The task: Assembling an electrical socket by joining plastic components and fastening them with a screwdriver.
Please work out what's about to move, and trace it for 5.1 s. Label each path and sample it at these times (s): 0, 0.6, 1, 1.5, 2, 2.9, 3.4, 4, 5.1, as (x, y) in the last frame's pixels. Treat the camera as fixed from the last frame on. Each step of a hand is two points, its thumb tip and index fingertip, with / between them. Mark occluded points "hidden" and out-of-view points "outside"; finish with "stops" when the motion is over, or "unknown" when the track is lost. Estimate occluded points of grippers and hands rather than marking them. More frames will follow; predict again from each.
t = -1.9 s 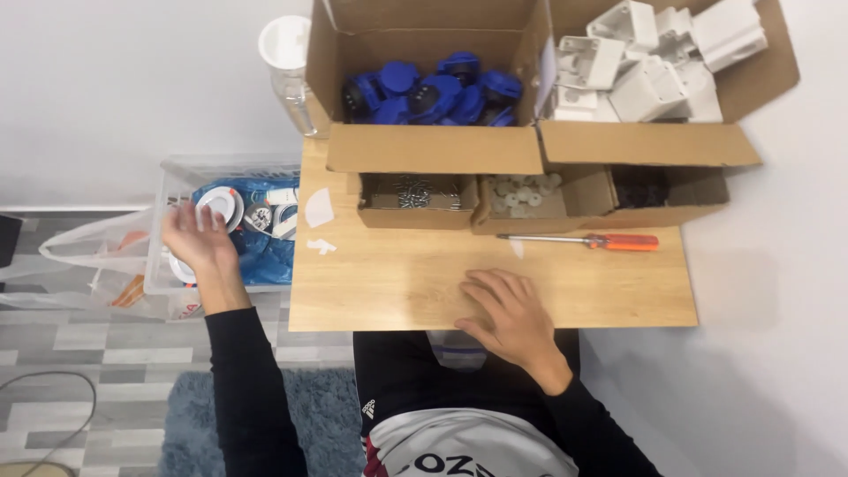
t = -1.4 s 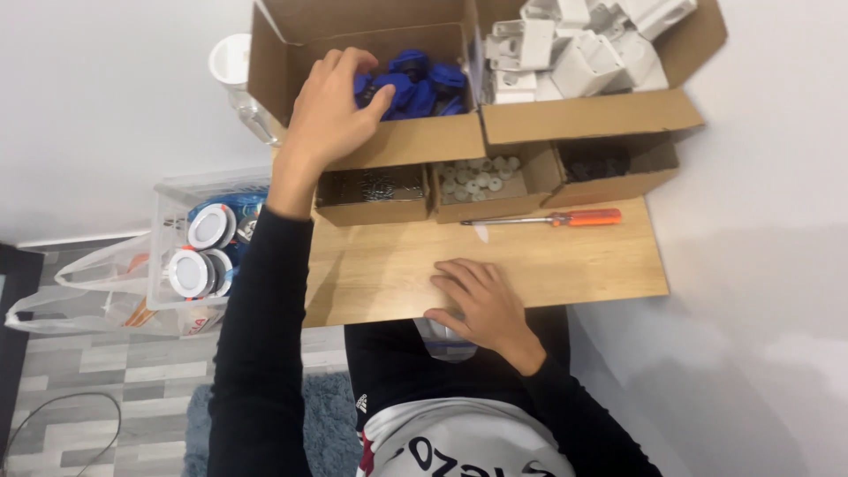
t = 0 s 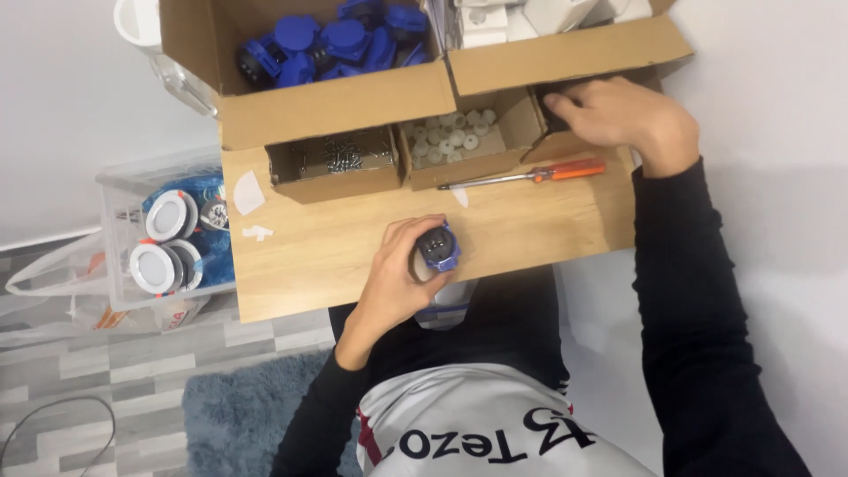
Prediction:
black rubber gasket: hidden hidden hidden hidden hidden (453, 219) (449, 232) (444, 231) (446, 239)
left hand: (449, 273)/(442, 219) (451, 270)/(446, 217) (452, 270)/(446, 221) (453, 271)/(447, 221) (452, 271)/(445, 219) (456, 255)/(452, 240) (429, 240)/(432, 229) (431, 245)/(440, 241) (434, 249)/(442, 245)
right hand: (560, 99)/(568, 109) (562, 108)/(566, 93) (580, 118)/(587, 105) (577, 120)/(574, 104) (607, 117)/(596, 105) (480, 228)/(479, 217) (467, 240)/(472, 214) (466, 237)/(459, 238) (460, 240)/(457, 238)

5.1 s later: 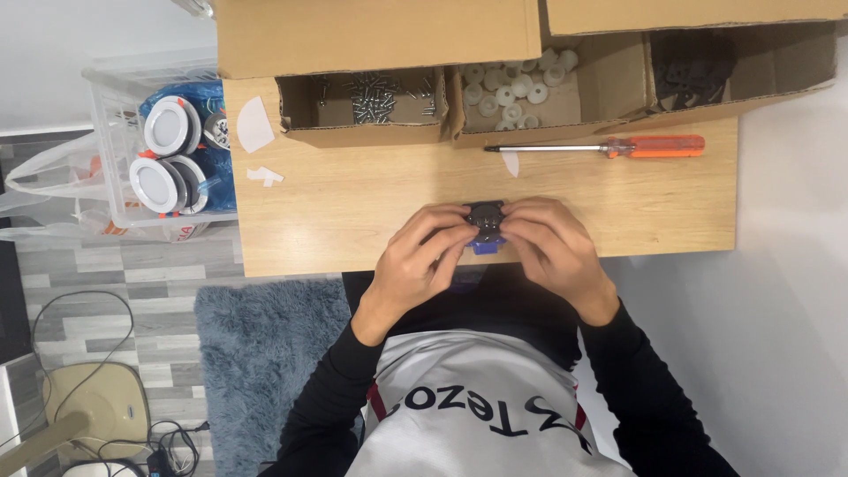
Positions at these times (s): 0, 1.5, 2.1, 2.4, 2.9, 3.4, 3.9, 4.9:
blue socket with black core: (486, 227) (481, 223) (457, 223) (443, 223) (440, 215) (428, 213) (401, 219) (484, 223)
black rubber gasket: (486, 221) (482, 220) (457, 222) (443, 222) (444, 212) (430, 211) (404, 214) hidden
white plastic socket housing: hidden hidden hidden hidden outside (533, 207) (490, 225) (487, 229)
left hand: (469, 231)/(479, 230) (488, 264)/(474, 184) (470, 259)/(455, 193) (467, 256)/(435, 195) (457, 248)/(424, 177) (446, 240)/(413, 178) (431, 258)/(393, 183) (520, 243)/(477, 192)
right hand: (502, 224)/(499, 223) (514, 234)/(514, 218) outside outside (649, 30)/outside (504, 244)/(570, 164) (470, 249)/(504, 189) (481, 236)/(501, 184)

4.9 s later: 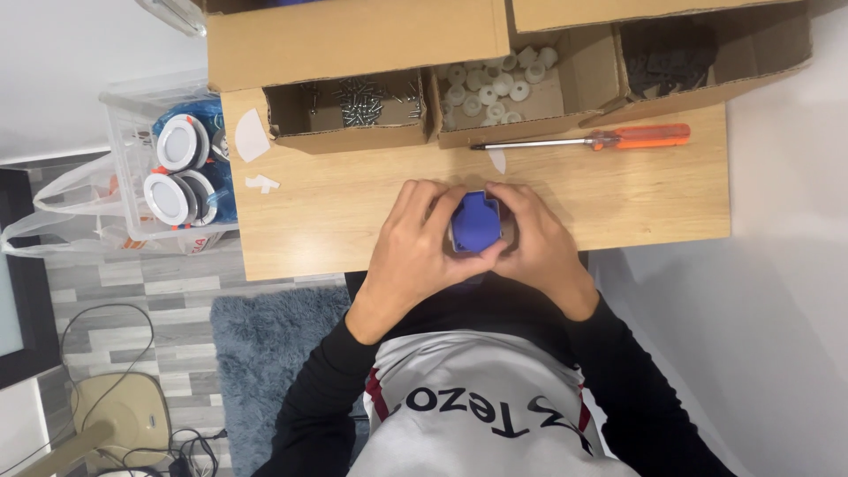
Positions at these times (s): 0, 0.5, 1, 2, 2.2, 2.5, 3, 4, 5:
blue socket with black core: (474, 221) (476, 220) (475, 224) (472, 218) (473, 217) (470, 212) (468, 209) (462, 207) (470, 228)
white plastic socket housing: (477, 228) (478, 225) (474, 228) (468, 225) (467, 225) (461, 225) (460, 223) (457, 214) (474, 213)
small white cable grommet: hidden hidden hidden hidden hidden hidden (505, 85) (503, 206) (504, 215)
left hand: (509, 240)/(465, 191) (500, 249)/(487, 181) (494, 231)/(491, 190) (498, 266)/(479, 200) (490, 251)/(481, 202) (473, 251)/(484, 216) (462, 241)/(480, 204) (482, 230)/(468, 191) (480, 235)/(468, 212)
right hand: (475, 235)/(490, 183) (459, 245)/(489, 182) (458, 243)/(488, 182) (474, 89)/(495, 93) (471, 80)/(501, 99) (464, 80)/(522, 126) (493, 113)/(503, 72) (510, 216)/(506, 195) (507, 205)/(505, 206)

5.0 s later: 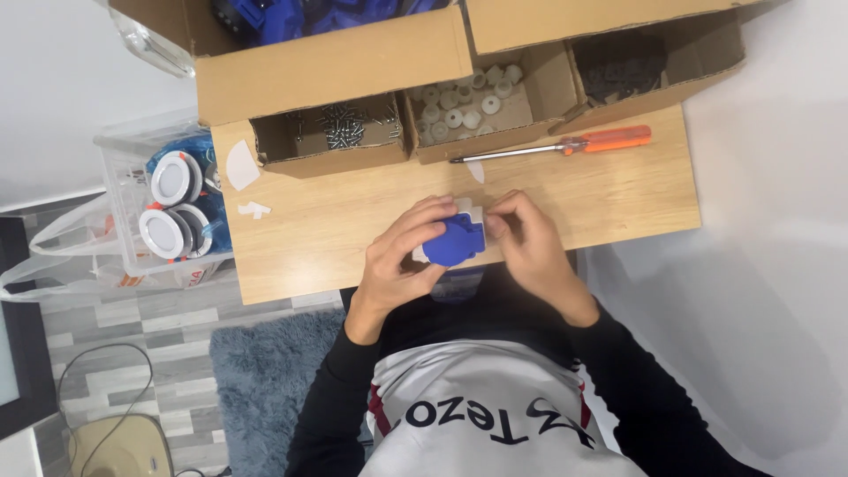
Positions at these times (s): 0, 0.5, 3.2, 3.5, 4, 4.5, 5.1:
blue socket with black core: (453, 240) (466, 258) (467, 225) (452, 215) (453, 224) (457, 247) (457, 247)
white plastic socket housing: (456, 225) (468, 230) (465, 226) (451, 216) (452, 224) (455, 246) (455, 246)
orange-handled screwdriver: (562, 146) (562, 146) (573, 185) (401, 106) (430, 115) (585, 179) (596, 221)
small metal screw: hidden hidden hidden hidden (356, 112) (406, 185) (414, 227)
left hand: (465, 246)/(450, 224) (468, 251)/(467, 246) (473, 256)/(480, 208) (479, 249)/(471, 197) (479, 256)/(466, 201) (410, 219)/(384, 182) (422, 231)/(420, 215)
right hand: (488, 216)/(487, 216) (498, 201)/(507, 253) (683, 220)/(632, 197) (449, 143)/(473, 132) (508, 124)/(565, 87) (718, 153)/(708, 123) (717, 220)/(762, 154)

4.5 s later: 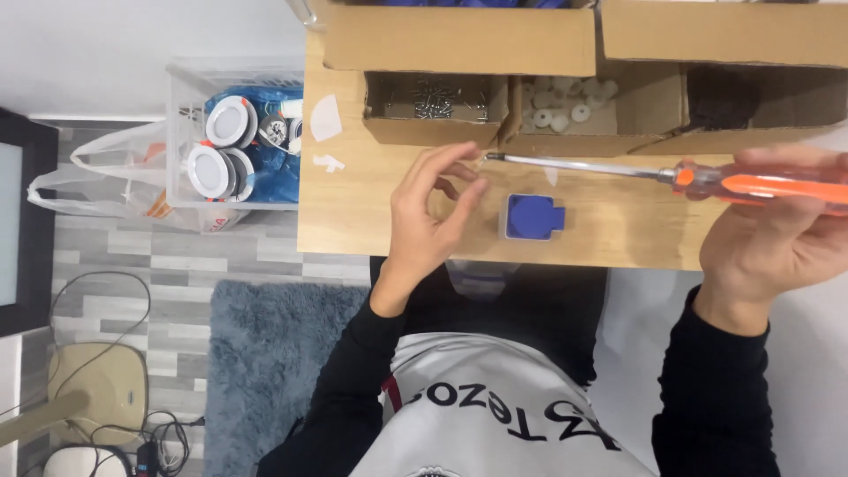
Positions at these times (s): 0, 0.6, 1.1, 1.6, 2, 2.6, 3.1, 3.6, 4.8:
white plastic socket housing: (526, 219) (526, 219) (526, 219) (516, 230) stops
orange-handled screwdriver: (681, 178) (691, 216) (709, 214) (718, 215) (689, 196) (645, 195) (671, 202) (659, 204) (664, 206)
small metal screw: (482, 158) (493, 195) (512, 208) (562, 231) (573, 225) (569, 223) (587, 220) (574, 224) (587, 220)
left hand: (484, 189)/(474, 146) (494, 202)/(499, 186) (507, 217)/(510, 202) (511, 255)/(543, 216) (522, 260)/(543, 213) (530, 266)/(543, 213) stops
right hand: (809, 179)/(802, 151) (797, 239)/outside (754, 231)/outside (752, 228)/outside (682, 199)/(825, 110) (624, 200)/(681, 131) (683, 231)/(725, 141) (613, 188)/(684, 117) (619, 228)/(688, 152)

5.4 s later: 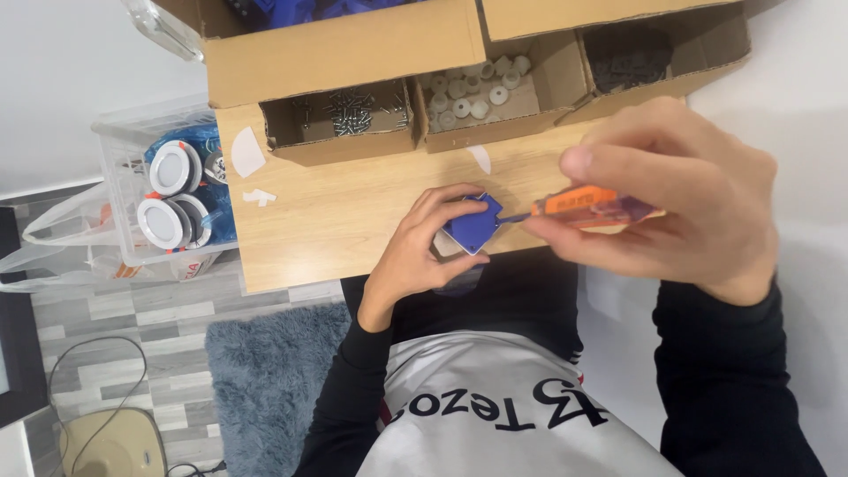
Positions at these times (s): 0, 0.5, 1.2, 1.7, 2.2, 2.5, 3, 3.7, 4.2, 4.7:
orange-handled screwdriver: (542, 212) (542, 214) (535, 214) (534, 211) (536, 216) (548, 229) (532, 209) (610, 186) (434, 110) (429, 113)
left hand: (487, 263)/(486, 206) (486, 264)/(486, 207) (487, 264)/(486, 208) (490, 263)/(487, 207) (488, 263)/(486, 208) (489, 264)/(486, 208) (492, 261)/(486, 208) (496, 261)/(487, 206) (498, 263)/(490, 209) (504, 266)/(494, 208)
right hand: (540, 209)/(568, 158) (626, 240)/(571, 163) (483, 226)/(561, 150) (558, 231)/(562, 173) (495, 226)/(540, 166) (614, 232)/(571, 208) (512, 227)/(570, 149) (778, 197)/(737, 136) (459, 118)/(484, 81) (443, 116)/(463, 85)

